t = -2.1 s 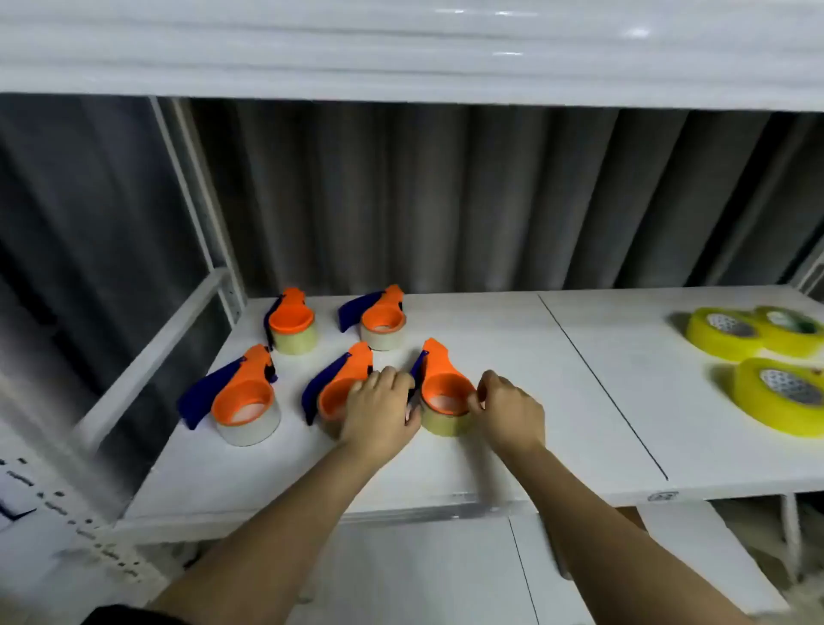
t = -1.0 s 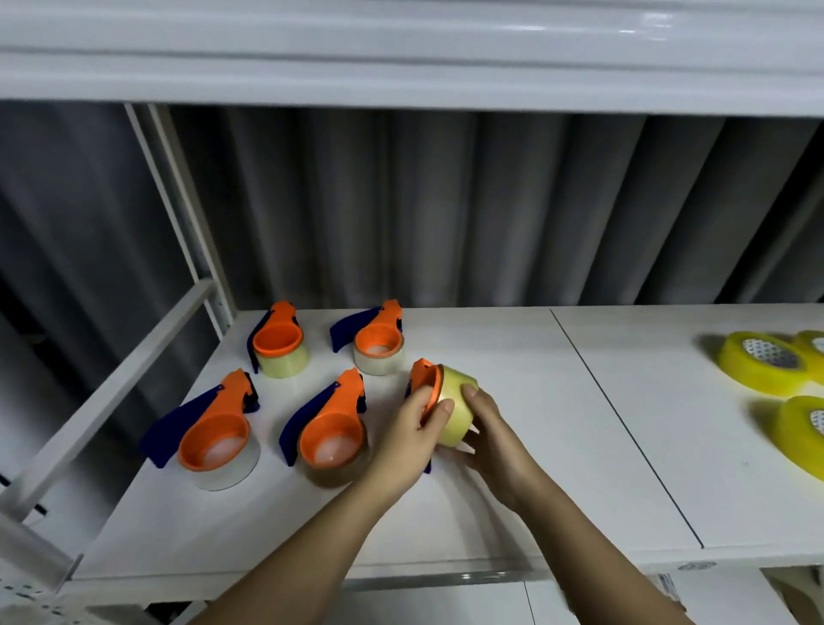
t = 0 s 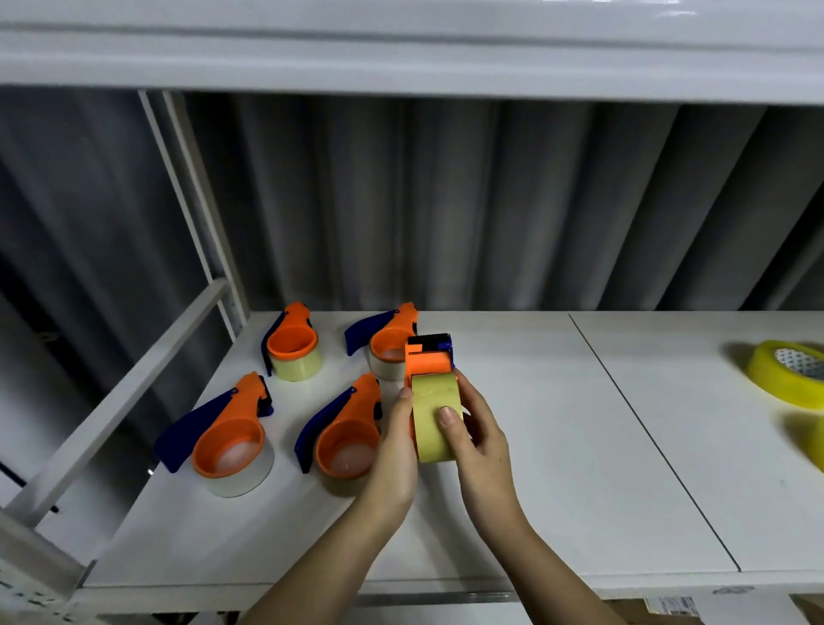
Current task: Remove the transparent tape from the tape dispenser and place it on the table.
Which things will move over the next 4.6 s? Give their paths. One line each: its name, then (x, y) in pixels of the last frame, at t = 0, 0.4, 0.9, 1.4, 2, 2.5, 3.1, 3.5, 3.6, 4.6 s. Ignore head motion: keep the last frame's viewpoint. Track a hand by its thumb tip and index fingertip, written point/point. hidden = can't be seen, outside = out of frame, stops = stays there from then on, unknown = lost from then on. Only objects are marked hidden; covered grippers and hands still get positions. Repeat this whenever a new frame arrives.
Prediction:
orange and blue tape dispenser: (430, 384) (432, 382) (432, 381) (442, 374) (431, 374) (443, 359) (421, 381) (402, 382) (402, 378) (433, 385)
pale transparent tape roll: (436, 416) (440, 414) (440, 410) (431, 405) (436, 398) (430, 387) (423, 399) (432, 390) (438, 392) (509, 415)
left hand: (412, 389)/(442, 387) (423, 385)/(451, 384) (420, 380)/(441, 376) (403, 362)/(419, 367) (425, 371)/(455, 370) (405, 356)/(426, 355) (399, 346)/(422, 359) (391, 347)/(394, 345) (383, 344)/(388, 350) (422, 374)/(432, 372)
right hand: (439, 410)/(444, 369) (452, 397)/(450, 367) (458, 387)/(449, 361) (418, 395)/(443, 354) (457, 369)/(451, 346) (428, 367)/(474, 328) (417, 380)/(438, 336) (415, 426)/(436, 337) (424, 429)/(443, 334) (488, 427)/(514, 361)

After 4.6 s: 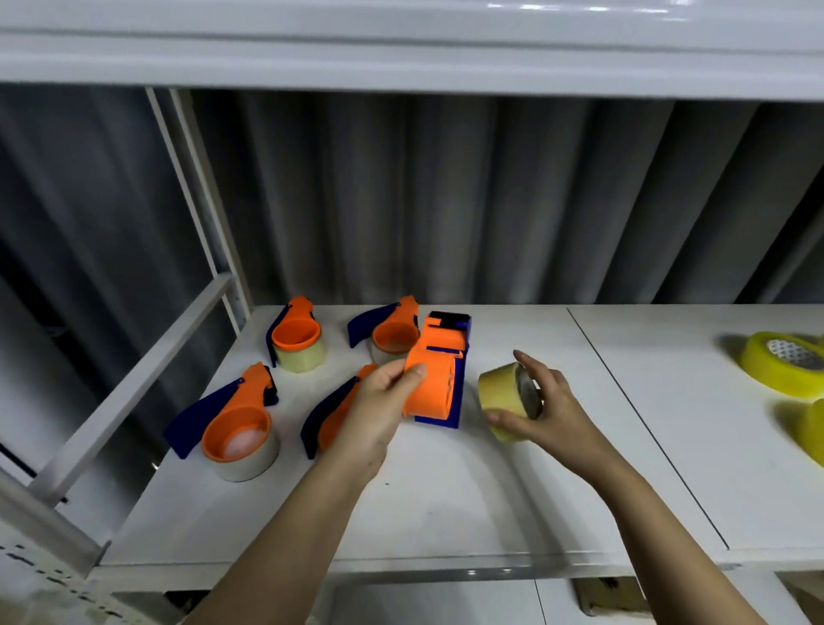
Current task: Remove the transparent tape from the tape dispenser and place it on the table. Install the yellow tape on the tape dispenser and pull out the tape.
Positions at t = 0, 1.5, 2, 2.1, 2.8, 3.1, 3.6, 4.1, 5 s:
orange and blue tape dispenser: (435, 371) (440, 436) stops
pale transparent tape roll: (509, 401) (505, 431) (519, 408) (532, 398) (728, 399) (777, 400) outside outside outside
left hand: (425, 361)/(434, 358) (441, 411)/(422, 413) (448, 369)/(437, 348) (463, 368)/(453, 345) (641, 406)/(617, 385) (690, 405)/(665, 381) (805, 403)/(774, 377) outside outside
right hand: (488, 412)/(513, 349) (479, 449)/(504, 391) (494, 424)/(519, 367) (509, 417)/(532, 359) (710, 416)/(712, 362) (758, 417)/(762, 361) outside outside outside

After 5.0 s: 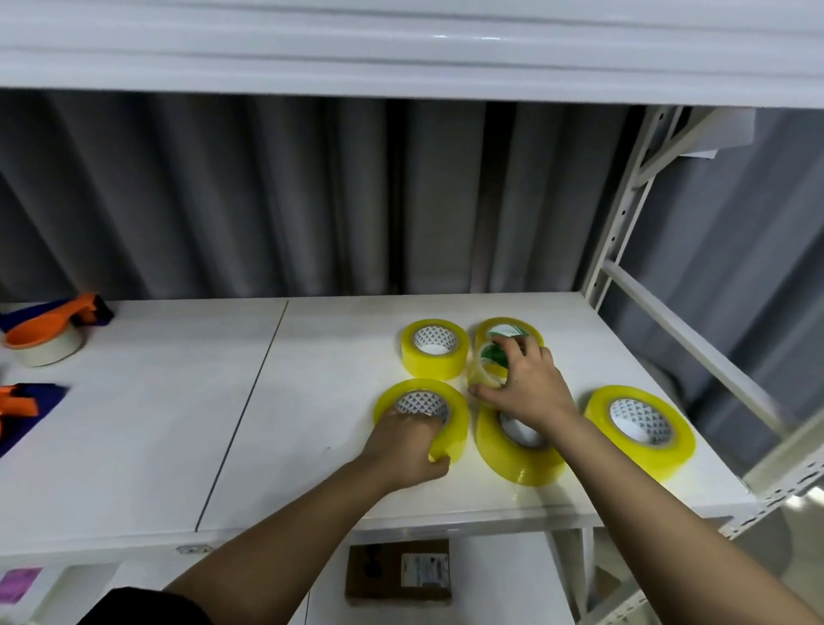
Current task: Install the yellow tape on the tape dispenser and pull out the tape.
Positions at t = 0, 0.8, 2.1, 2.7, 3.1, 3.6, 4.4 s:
orange and blue tape dispenser: (18, 412) (18, 412) (18, 412) (18, 412) (18, 412) (18, 412) (10, 430)
pale transparent tape roll: (493, 365) (427, 402) (429, 423) (429, 423) (429, 423) (429, 423) hidden
yellow tape roll: (421, 415) (363, 355) (395, 373) (234, 376) (166, 384) (106, 387) outside
left hand: (452, 448)/(441, 417) (360, 344)/(372, 343) (390, 382)/(398, 384) (191, 377)/(204, 370) (111, 380)/(135, 372) outside outside
right hand: (469, 384)/(496, 333) (409, 426)/(424, 365) (390, 365)/(383, 368) (203, 374)/(199, 372) (114, 376)/(113, 372) (59, 372)/(45, 378) outside

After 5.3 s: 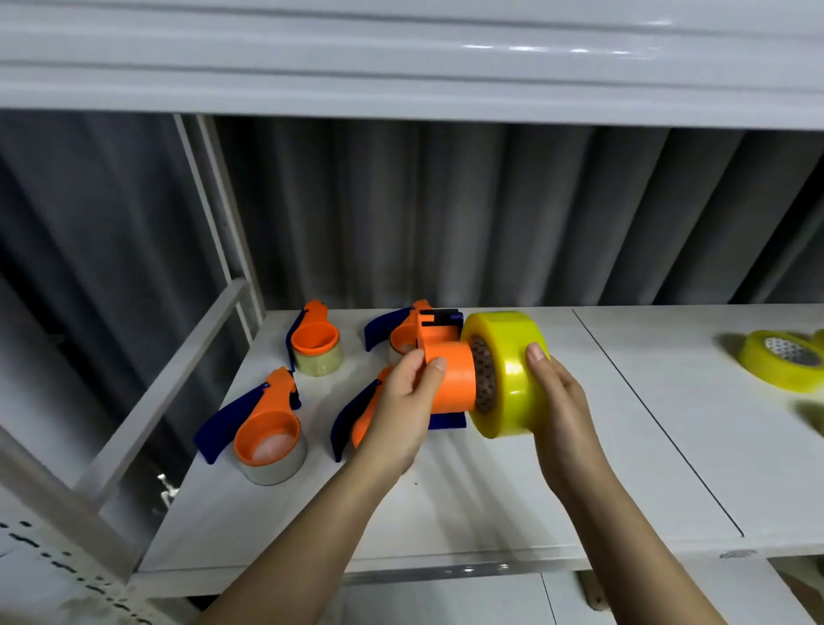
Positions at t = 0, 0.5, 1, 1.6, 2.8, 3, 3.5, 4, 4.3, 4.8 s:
orange and blue tape dispenser: (444, 369) (426, 358) (416, 353) (403, 344) (398, 368) (396, 366) (400, 368) (407, 381) (417, 394) (435, 420)
yellow tape roll: (503, 374) (470, 361) (455, 366) (438, 366) (407, 403) (405, 404) (406, 407) (413, 417) (412, 428) (411, 439)
left hand: (442, 353)/(448, 344) (421, 344)/(429, 330) (403, 332)/(402, 319) (412, 339)/(419, 320) (414, 399)/(423, 379) (407, 402)/(421, 381) (427, 377)/(426, 375) (428, 393)/(428, 393) (431, 404)/(434, 401) (423, 410)/(433, 409)
right hand: (524, 347)/(497, 346) (489, 340)/(466, 330) (466, 339)/(448, 331) (438, 353)/(421, 332) (411, 374)/(419, 342) (419, 374)/(422, 347) (423, 358)/(431, 361) (443, 351)/(447, 354) (448, 349)/(453, 356) (460, 352)/(452, 361)

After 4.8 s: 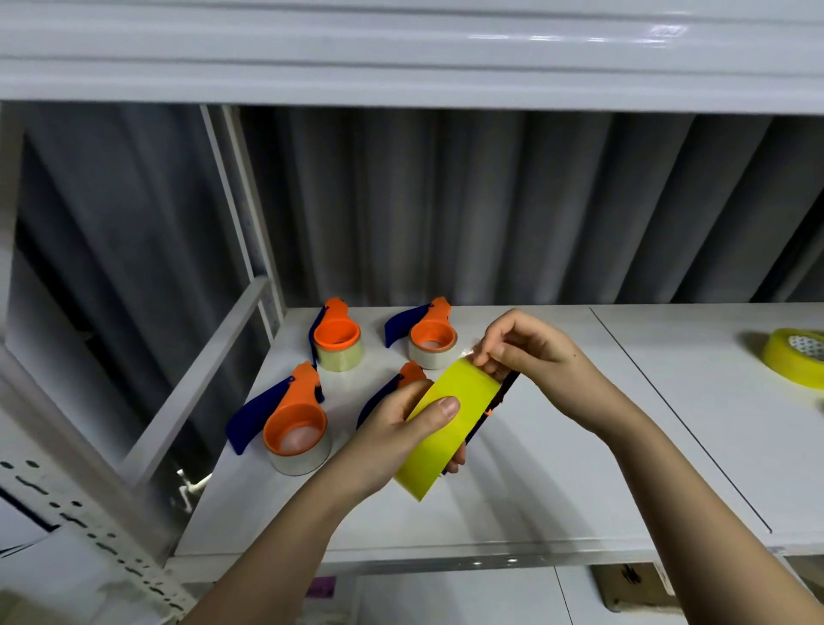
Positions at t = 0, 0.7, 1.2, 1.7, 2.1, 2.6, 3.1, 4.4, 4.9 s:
orange and blue tape dispenser: (466, 410) (459, 408) (455, 399) (456, 433) (475, 436) (485, 409) (481, 408) (494, 421) (500, 422)
yellow tape roll: (445, 427) (445, 431) (444, 427) (435, 444) (447, 450) (444, 438) (441, 439) (451, 461) (479, 442)
left hand: (457, 399)/(466, 398) (455, 410)/(465, 410) (456, 409)/(463, 404) (448, 415)/(458, 436) (476, 389)/(461, 420) (458, 388)/(449, 412) (455, 393)/(448, 413) (470, 424)/(458, 391) (488, 456)/(491, 400)
right hand: (490, 343)/(482, 353) (465, 357)/(470, 355) (465, 359)/(474, 369) (463, 371)/(479, 385) (491, 359)/(508, 375) (509, 345)/(520, 362) (505, 350)/(516, 369) (532, 358)/(548, 369) (524, 367)/(540, 377)

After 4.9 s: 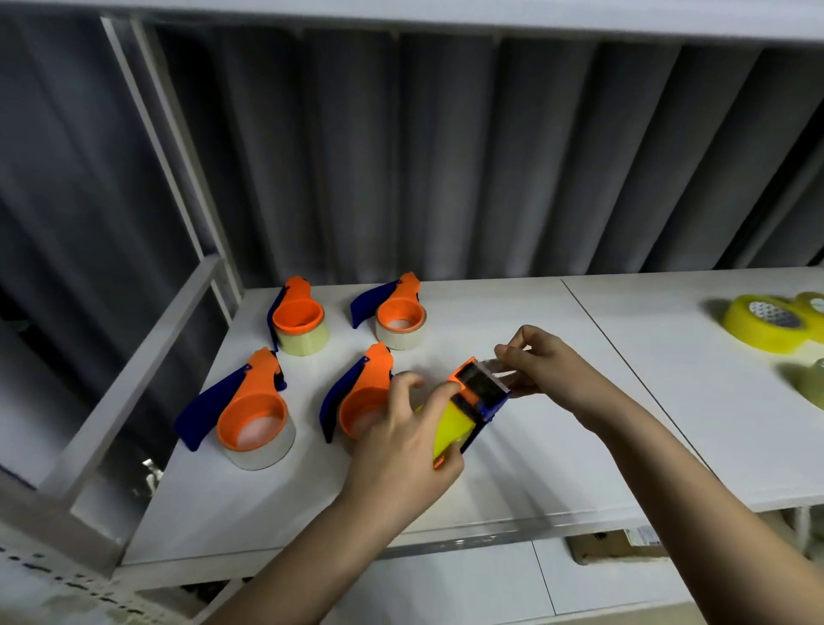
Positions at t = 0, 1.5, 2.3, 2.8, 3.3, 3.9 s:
orange and blue tape dispenser: (469, 407) (463, 404) (456, 406) (452, 404) stops
left hand: (457, 443)/(459, 385) (449, 431)/(460, 392) (433, 442)/(447, 400) (431, 442)/(449, 405) (432, 443)/(457, 406) (434, 444)/(436, 398)
right hand: (494, 347)/(510, 358) (500, 355)/(509, 361) (459, 345)/(481, 351) (449, 344)/(471, 346) (480, 345)/(496, 359) (479, 344)/(492, 355)

